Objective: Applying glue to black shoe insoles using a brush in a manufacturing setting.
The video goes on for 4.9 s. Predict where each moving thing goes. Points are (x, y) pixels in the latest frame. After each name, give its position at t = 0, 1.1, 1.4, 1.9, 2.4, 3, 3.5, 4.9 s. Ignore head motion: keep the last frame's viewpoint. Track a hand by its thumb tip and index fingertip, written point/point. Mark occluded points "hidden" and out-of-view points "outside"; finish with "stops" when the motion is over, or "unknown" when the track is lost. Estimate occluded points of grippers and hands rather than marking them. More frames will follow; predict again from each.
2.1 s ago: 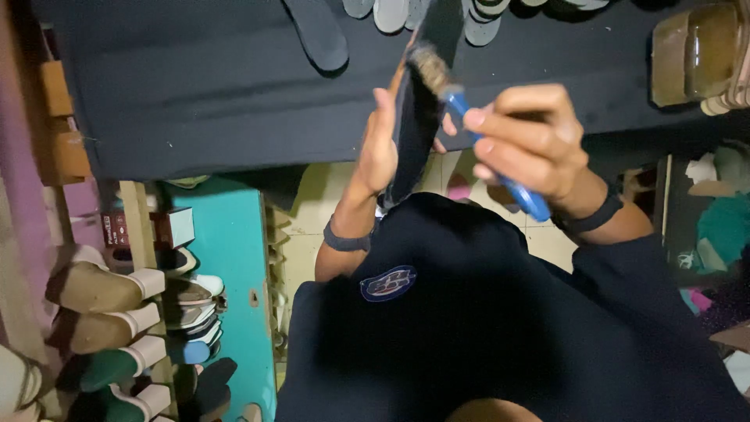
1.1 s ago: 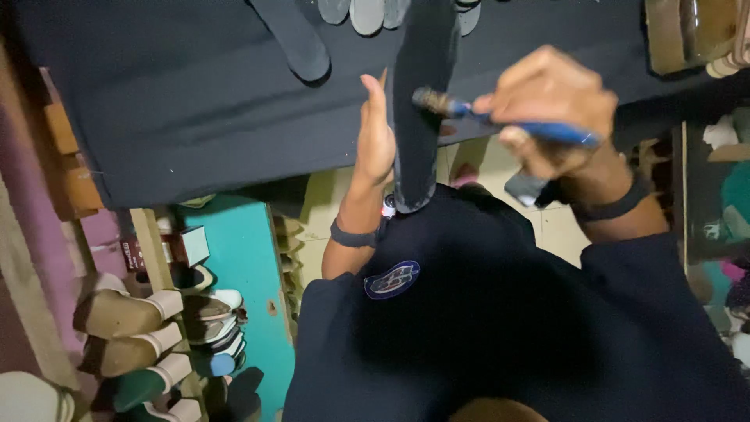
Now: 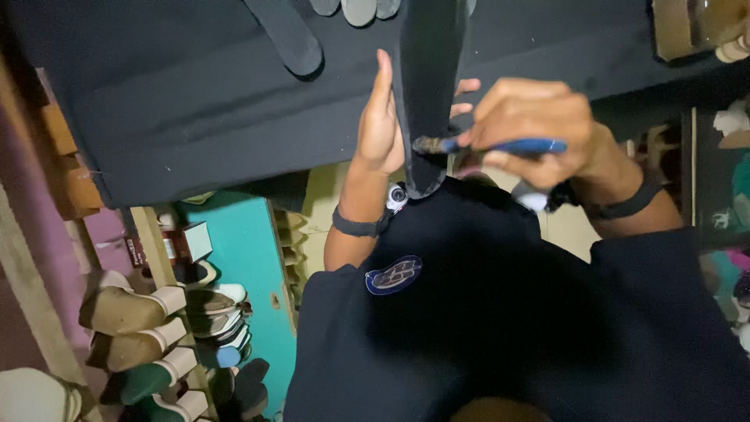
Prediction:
blue-handled glue brush: (487, 145) outside outside outside outside stops
black shoe insole: (429, 76) (438, 54) (453, 68) (546, 80) outside outside outside outside
left hand: (378, 57)/(450, 49) (382, 41)/(460, 20) (403, 50)/(459, 27) (512, 56)/(565, 35) outside outside outside outside
right hand: (480, 164)/(480, 148) (720, 88)/(739, 76) outside outside outside outside outside outside

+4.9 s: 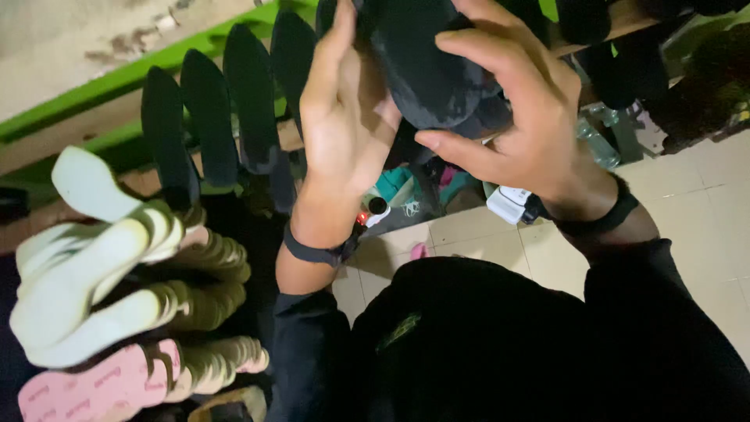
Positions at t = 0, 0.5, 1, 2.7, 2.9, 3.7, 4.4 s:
black shoe insole: (424, 45) (426, 11) (423, 1) outside outside hidden hidden
left hand: (337, 28)/(386, 0) (388, 57)/outside (385, 21)/outside (399, 9)/outside (382, 33)/outside (271, 293)/(278, 263) outside
right hand: (423, 136)/(451, 38) (436, 74)/(467, 11) (441, 60)/(472, 0) (457, 30)/outside (497, 98)/(559, 14) (482, 242)/(473, 217) (340, 322)/(334, 318)

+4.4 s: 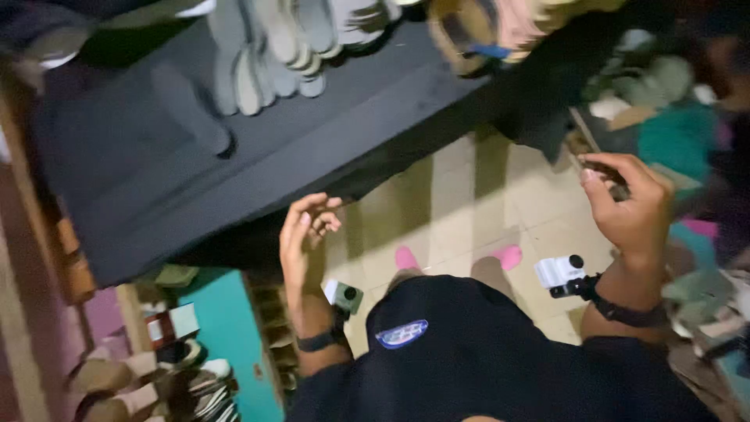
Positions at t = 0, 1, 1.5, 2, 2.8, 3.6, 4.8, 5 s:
blue-handled glue brush: (483, 50) (483, 50) hidden hidden hidden hidden (335, 72) (341, 74)
black shoe insole: (190, 105) (190, 105) (190, 105) (190, 105) (156, 144) (148, 130) (142, 100) (156, 100)
left hand: (306, 215)/(320, 198) (133, 292)/(145, 271) (62, 286)/(75, 267) (9, 290)/(22, 274) (15, 283)/(28, 273) (40, 219)/(50, 198) (139, 112)/(171, 88) (145, 109)/(179, 86)
right hand: (589, 167)/(590, 159) (243, 173)/(229, 160) (109, 164)/(99, 154) (102, 137)/(111, 129) (148, 164)/(126, 135) (84, 175)/(73, 147) (301, 74)/(285, 55) (306, 73)/(295, 59)

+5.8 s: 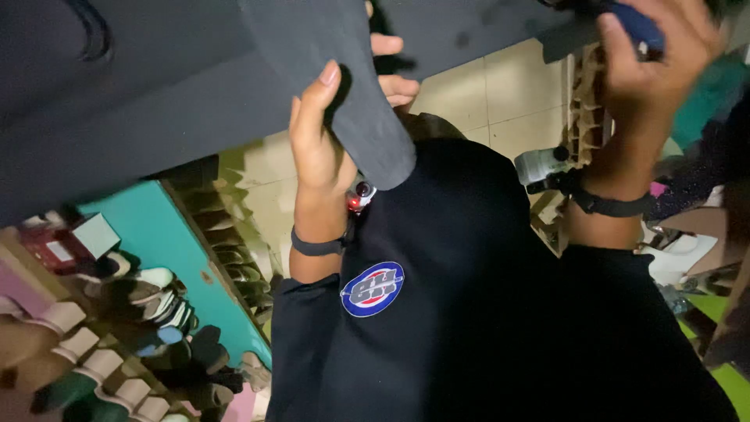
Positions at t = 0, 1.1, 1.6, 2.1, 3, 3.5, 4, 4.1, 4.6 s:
blue-handled glue brush: (625, 19) (608, 2) (423, 161) (456, 68) (499, 107) (529, 67) (643, 1) outside (536, 98)
black shoe insole: (334, 64) (350, 74) (354, 59) (393, 59) (402, 25) (417, 26) (432, 24) (439, 29) (412, 25)
left hand: (326, 65)/(365, 16) (280, 67)/(380, 26) (291, 53)/(382, 21) (342, 58)/(423, 43) (341, 26)/outside (356, 29)/outside (370, 34)/(466, 7) (373, 39)/(468, 2) (342, 26)/outside
right hand: (623, 27)/(626, 11) (682, 33)/(662, 16) (430, 186)/(435, 167) (458, 128)/(473, 99) (499, 152)/(511, 123) (542, 121)/(563, 80) (646, 71)/(673, 10) (601, 92)/(643, 24) (552, 112)/(557, 90)

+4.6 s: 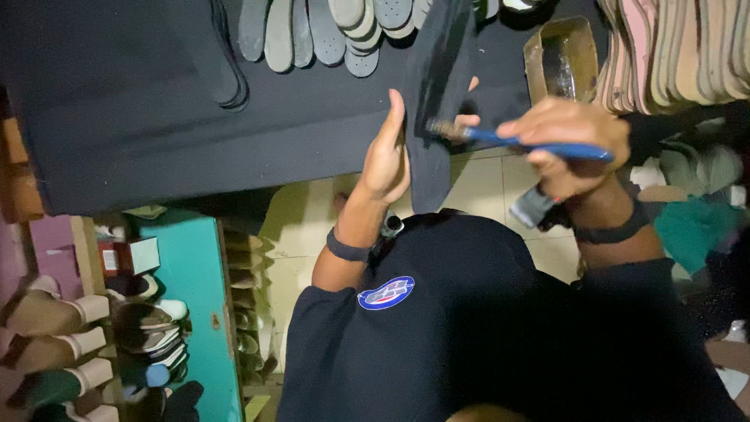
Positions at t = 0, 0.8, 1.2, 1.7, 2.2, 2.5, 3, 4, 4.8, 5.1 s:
blue-handled glue brush: (519, 141) (531, 132) (505, 128) (566, 128) (522, 169) (529, 147) (594, 98) (513, 157) (545, 146) (525, 122)
black shoe insole: (436, 94) (436, 97) (438, 95) (444, 90) (443, 79) (453, 84) (468, 101) (448, 105) (470, 114) (465, 104)
left hand: (390, 89)/(454, 70) (393, 91)/(453, 73) (393, 88)/(459, 87) (397, 85)/(466, 78) (391, 73)/(461, 51) (403, 74)/(473, 58) (426, 96)/(481, 97) (403, 102)/(462, 106) (423, 98)/(490, 103) (425, 91)/(483, 91)
right hand: (531, 149)/(534, 136) (536, 143)/(537, 131) (498, 159)/(512, 144) (558, 161)/(571, 138) (522, 188)/(526, 167) (530, 181)/(535, 164) (577, 130)/(600, 106) (503, 182)/(513, 161) (553, 157)/(557, 145) (513, 160)/(531, 136)

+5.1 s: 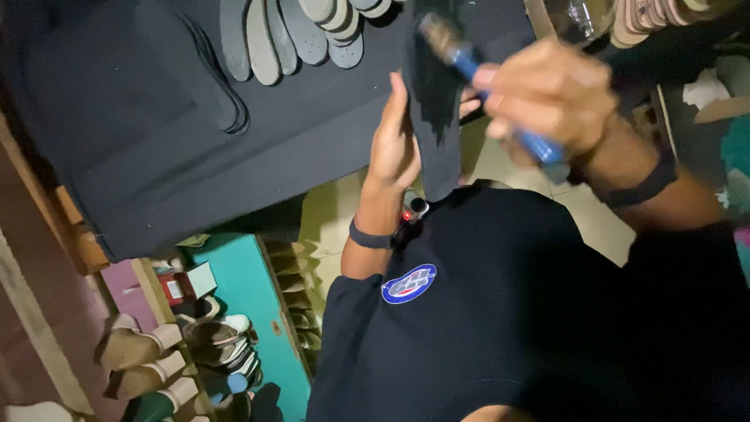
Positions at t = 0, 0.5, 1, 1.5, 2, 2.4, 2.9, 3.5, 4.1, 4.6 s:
blue-handled glue brush: (490, 89) (511, 100) (501, 125) (509, 88) (475, 185) (491, 126) (493, 117) (483, 120) (526, 94) (481, 109)
black shoe insole: (435, 80) (431, 84) (426, 89) (434, 82) (419, 79) (426, 75) (412, 73) (418, 74) (425, 78) (417, 78)
left hand: (389, 77)/(451, 62) (381, 71)/(445, 50) (378, 65)/(443, 44) (385, 73)/(449, 68) (379, 78)/(431, 59) (384, 77)/(429, 50) (374, 78)/(430, 45) (372, 72)/(434, 57) (381, 86)/(436, 58) (378, 86)/(430, 53)
right hand: (487, 131)/(499, 103) (505, 143)/(512, 116) (495, 147)/(497, 126) (506, 107)/(516, 78) (478, 205)/(481, 186) (488, 164)/(497, 138) (491, 153)/(496, 129) (481, 158)/(487, 135) (528, 106)/(527, 87) (479, 146)/(486, 126)

